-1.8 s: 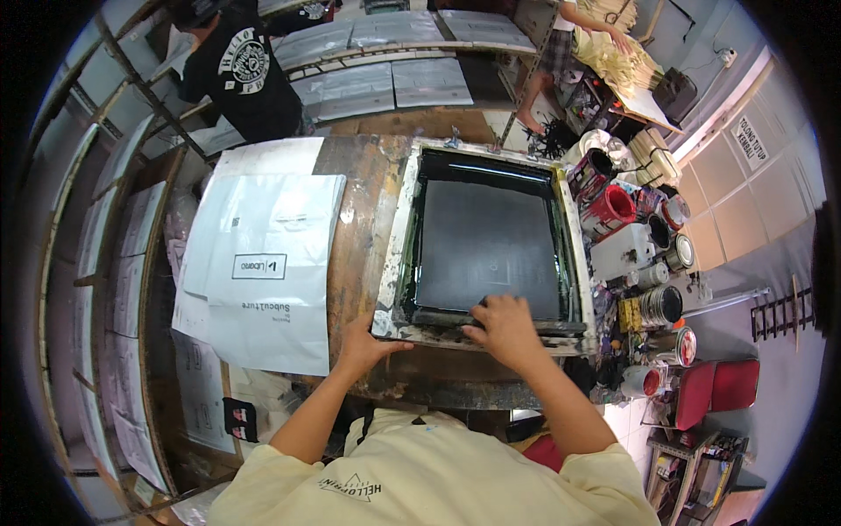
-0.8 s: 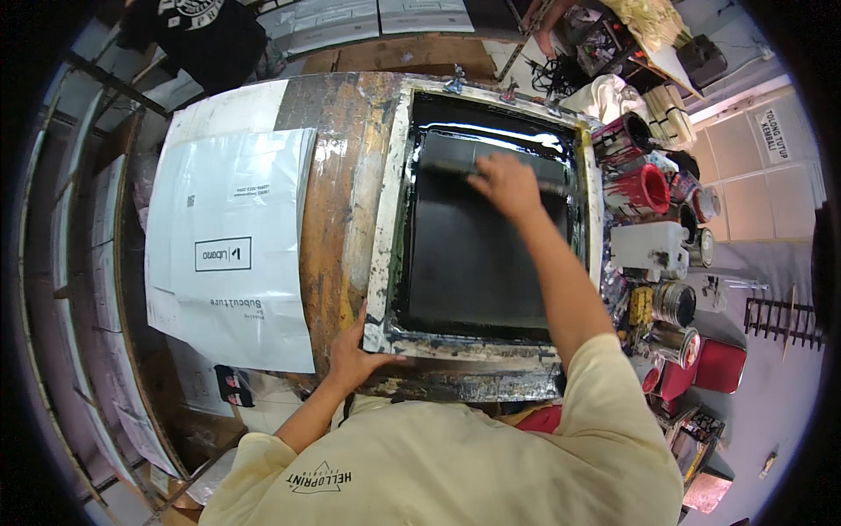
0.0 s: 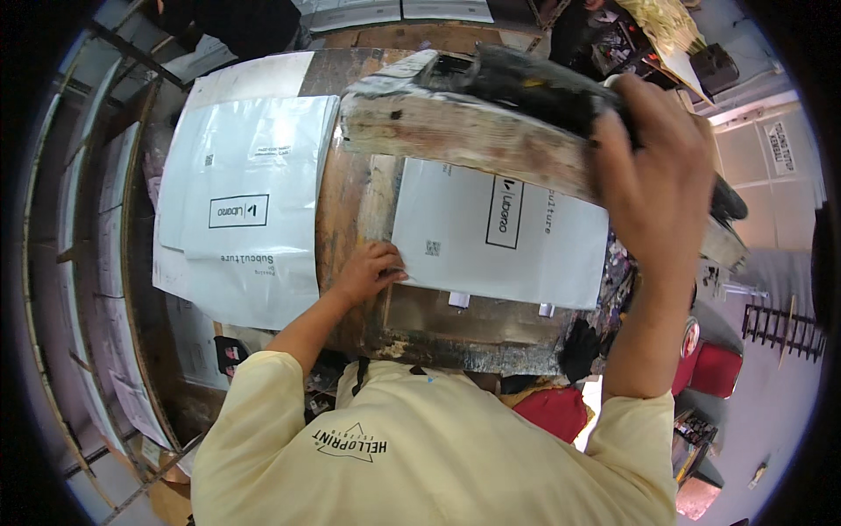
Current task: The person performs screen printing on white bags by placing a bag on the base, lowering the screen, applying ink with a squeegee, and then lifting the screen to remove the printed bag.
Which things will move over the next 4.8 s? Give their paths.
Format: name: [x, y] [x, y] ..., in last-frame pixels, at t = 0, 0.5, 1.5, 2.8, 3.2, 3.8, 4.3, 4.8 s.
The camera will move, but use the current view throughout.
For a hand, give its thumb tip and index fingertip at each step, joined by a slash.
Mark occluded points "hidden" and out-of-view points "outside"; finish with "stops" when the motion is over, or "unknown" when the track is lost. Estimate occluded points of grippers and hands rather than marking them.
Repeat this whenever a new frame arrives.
wooden screen printing frame: [539, 138] [531, 127] [502, 106] [504, 202] [522, 199] [510, 115] [546, 130] [519, 122]
black ink-stained squeegee: [611, 116] [605, 108] [605, 87] [518, 136] [526, 282] [608, 82] [634, 128] [620, 101]
white plastic bag: [502, 221] [499, 214] [273, 194] [259, 190] stops
white plastic bag: hidden hidden [482, 206] hidden hidden [501, 230] [489, 197] [301, 199]
left hand: [404, 275]/[400, 264] [446, 235]/[437, 232] [217, 119]/[217, 98] [407, 322]/[386, 280] [410, 283]/[379, 231] [406, 264]/[402, 258] [359, 212]/[362, 199] [204, 155]/[204, 151]
right hand: [600, 115]/[618, 87] [609, 99]/[629, 81] [627, 99]/[641, 61] [488, 134]/[501, 126] [498, 278]/[520, 259] [627, 91]/[636, 63] [592, 112]/[614, 99] [635, 108]/[648, 81]

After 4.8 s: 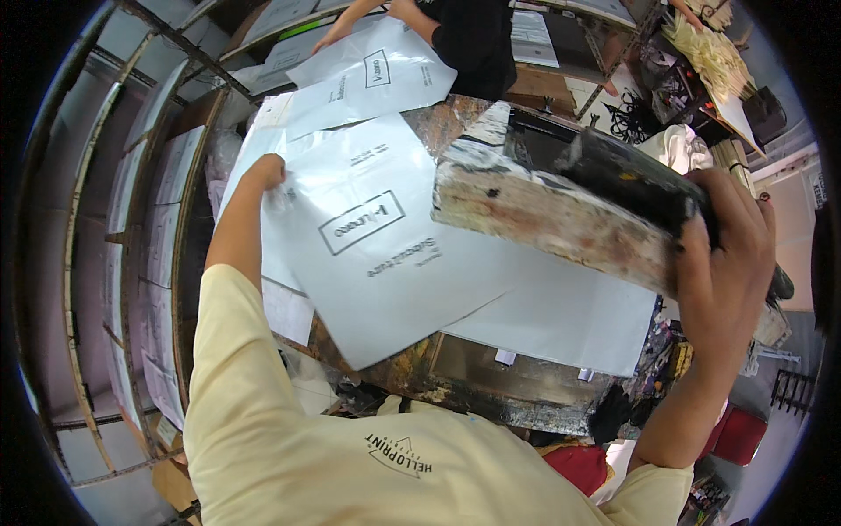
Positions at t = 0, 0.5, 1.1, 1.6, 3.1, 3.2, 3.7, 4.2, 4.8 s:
wooden screen printing frame: [585, 197] [576, 257] [559, 259] [559, 259] [602, 203] [595, 197] [580, 236] [562, 264] [562, 264]
black ink-stained squeegee: [677, 204] [580, 351] [573, 219] [571, 270] [687, 233] [680, 225] [633, 287] [539, 346] [585, 196]
white plastic bag: [368, 230] [329, 210] [329, 210] [329, 210] [329, 210] [329, 210] hidden hidden hidden
white plastic bag: [559, 302] hidden hidden hidden [471, 252] [429, 244] [352, 207] stops
left hand: [277, 175]/[277, 170] [466, 355]/[440, 284] [450, 366]/[436, 309] [452, 364]/[433, 306] [350, 204]/[353, 198] [317, 184]/[319, 179] [459, 344]/[443, 208] [454, 354]/[438, 302] [456, 368]/[435, 310]
right hand: [689, 214]/[705, 182] [546, 358]/[560, 330] [548, 223]/[554, 203] [542, 267]/[556, 257] [654, 223]/[679, 213] [662, 222]/[687, 210] [619, 293]/[665, 215] [512, 358]/[520, 334] [559, 191]/[571, 183]

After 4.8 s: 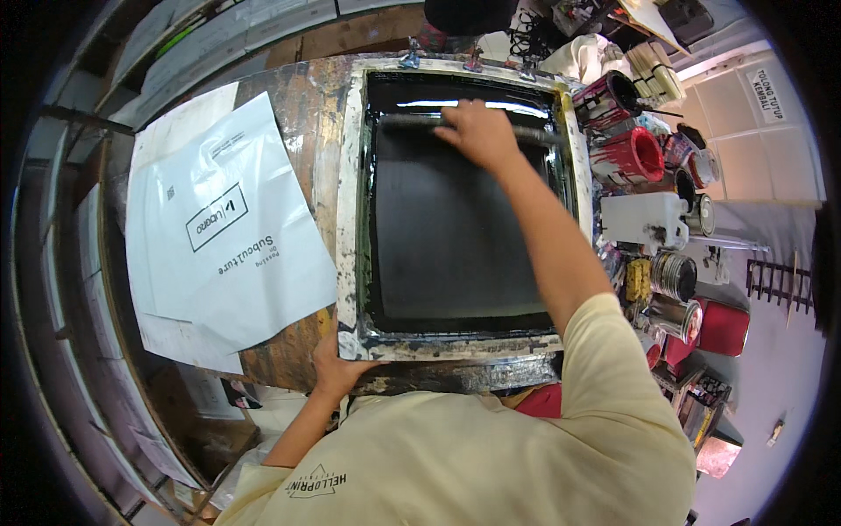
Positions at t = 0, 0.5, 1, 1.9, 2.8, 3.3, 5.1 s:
wooden screen printing frame: [467, 210] [499, 217] [430, 148] [459, 141] [503, 173] [469, 208] [471, 145]
black ink-stained squeegee: [469, 129] [528, 297] [576, 97] [588, 148] [612, 244] [504, 302] [578, 169]
white plastic bag: [441, 310] [441, 310] [469, 250] [328, 241] [212, 282] stops
white plastic bag: hidden hidden hidden [500, 313] [500, 313] [500, 313] [466, 237]
left hand: [384, 358]/[340, 306] [344, 322]/[276, 254] [375, 303]/[366, 296] [193, 219]/[198, 211] [482, 358]/[473, 298] [367, 334]/[307, 272] [364, 301]/[357, 291]
right hand: [436, 132]/[450, 119] [465, 309]/[503, 286] [638, 140]/[650, 53] [573, 157]/[612, 99] [520, 239]/[575, 198] [455, 307]/[469, 275] [542, 185]/[577, 125]

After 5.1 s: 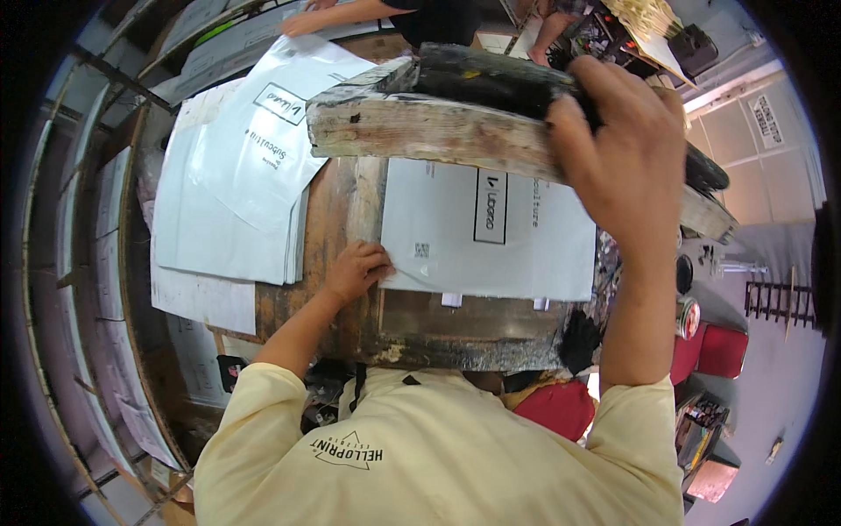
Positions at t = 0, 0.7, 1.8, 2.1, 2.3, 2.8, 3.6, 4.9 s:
wooden screen printing frame: [506, 125] [503, 112] [483, 196] [483, 196] [483, 196] [494, 191] [502, 106] [540, 180]
black ink-stained squeegee: [578, 99] [577, 51] [483, 291] [487, 183] [494, 130] [508, 266] [586, 60] [551, 243]
white plastic bag: [489, 221] [386, 208] [248, 215] [248, 215] [248, 215] [248, 215] [248, 215] hidden
white plastic bag: hidden [547, 188] hidden hidden hidden hidden [496, 212] [266, 178]
left hand: [390, 271]/[385, 261] [253, 200]/[260, 196] [402, 309]/[371, 265] [397, 321]/[370, 278] [399, 322]/[373, 279] [398, 306]/[372, 264] [415, 248]/[406, 245] [387, 272]/[360, 215]
right hand: [560, 100]/[577, 81] [584, 57]/[594, 41] [456, 305]/[460, 280] [461, 194]/[465, 171] [465, 131]/[474, 120] [471, 264]/[488, 247] [589, 68]/[602, 53] [484, 244]/[516, 204]

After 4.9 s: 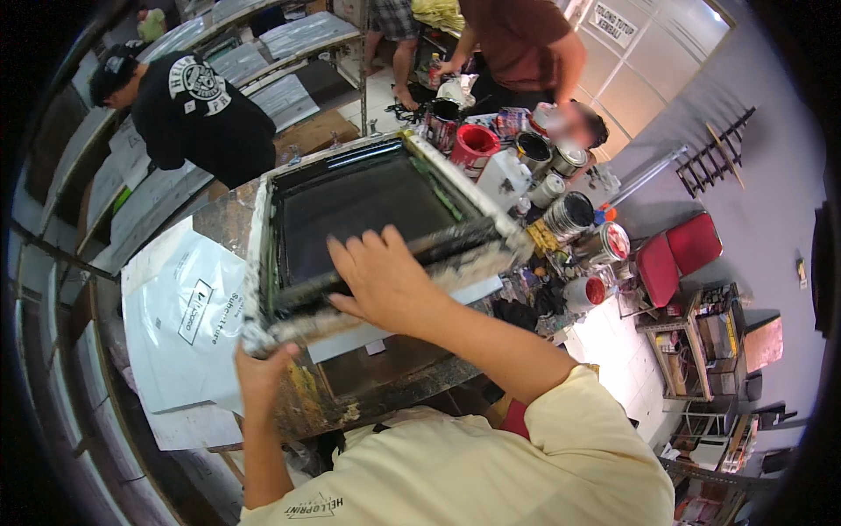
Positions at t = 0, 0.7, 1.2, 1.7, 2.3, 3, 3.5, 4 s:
wooden screen printing frame: [368, 224] [366, 250] [366, 250] [344, 229] [311, 200] [319, 184] [300, 197] [307, 197]
black ink-stained squeegee: [388, 267] [366, 246] [353, 201] [370, 270] [301, 154] [318, 144] [294, 138] [300, 155]
white plastic bag: [361, 337] [361, 337] [361, 337] [361, 337] [384, 283] [338, 264] [238, 324] [187, 331]
left hand: [292, 349]/[263, 316] [354, 389]/[308, 359] [350, 386]/[306, 355] [285, 340]/[242, 314] [322, 355]/[317, 350] [244, 322]/[246, 318] [149, 334]/[154, 337] [106, 355]/[103, 349]
right hand: [335, 296]/[343, 255] [352, 267]/[343, 246] [334, 220]/[338, 207] [341, 290]/[348, 264] [291, 165]/[308, 140] [274, 163]/[303, 137] [301, 138]/[311, 110] [306, 157]/[308, 126]

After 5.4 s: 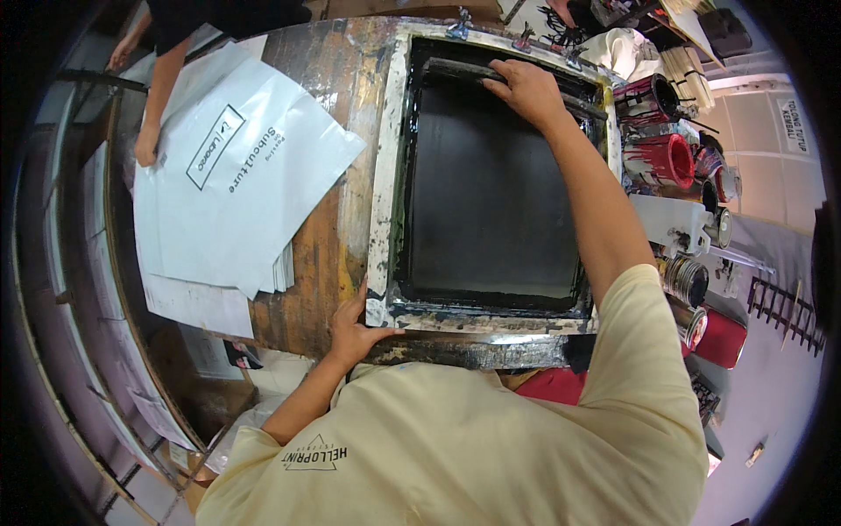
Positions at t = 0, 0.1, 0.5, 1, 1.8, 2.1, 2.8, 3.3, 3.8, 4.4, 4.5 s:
wooden screen printing frame: [497, 181] [497, 181] [507, 196] [524, 138] [573, 99] [564, 88] [519, 82] [536, 182] [499, 184] stops
black ink-stained squeegee: [519, 87] [517, 108] [516, 308] [673, 203] [738, 191] [737, 149] [691, 72] [577, 278] [495, 267] [509, 94] [509, 129]
white plastic bag: hidden hidden hidden [497, 205] [510, 205] [453, 185] [241, 217] [222, 211] stops
left hand: [396, 330]/[374, 284] [398, 329]/[379, 287] [392, 318]/[367, 274] [392, 273]/[385, 258] [439, 250]/[427, 234] [296, 223]/[304, 211] [150, 157]/[155, 149] [405, 314]/[333, 213] [401, 315]/[368, 266] [405, 328]/[369, 275] [400, 324]/[373, 279]
right hand: [483, 86]/[492, 72] [483, 109]/[494, 95] [477, 305]/[499, 285] [644, 222]/[672, 159] [680, 182]/[694, 136] [703, 133]/[701, 82] [737, 127]/[742, 72] [533, 286]/[571, 234] [466, 279]/[471, 256] [480, 96]/[493, 84] [479, 131]/[491, 118]

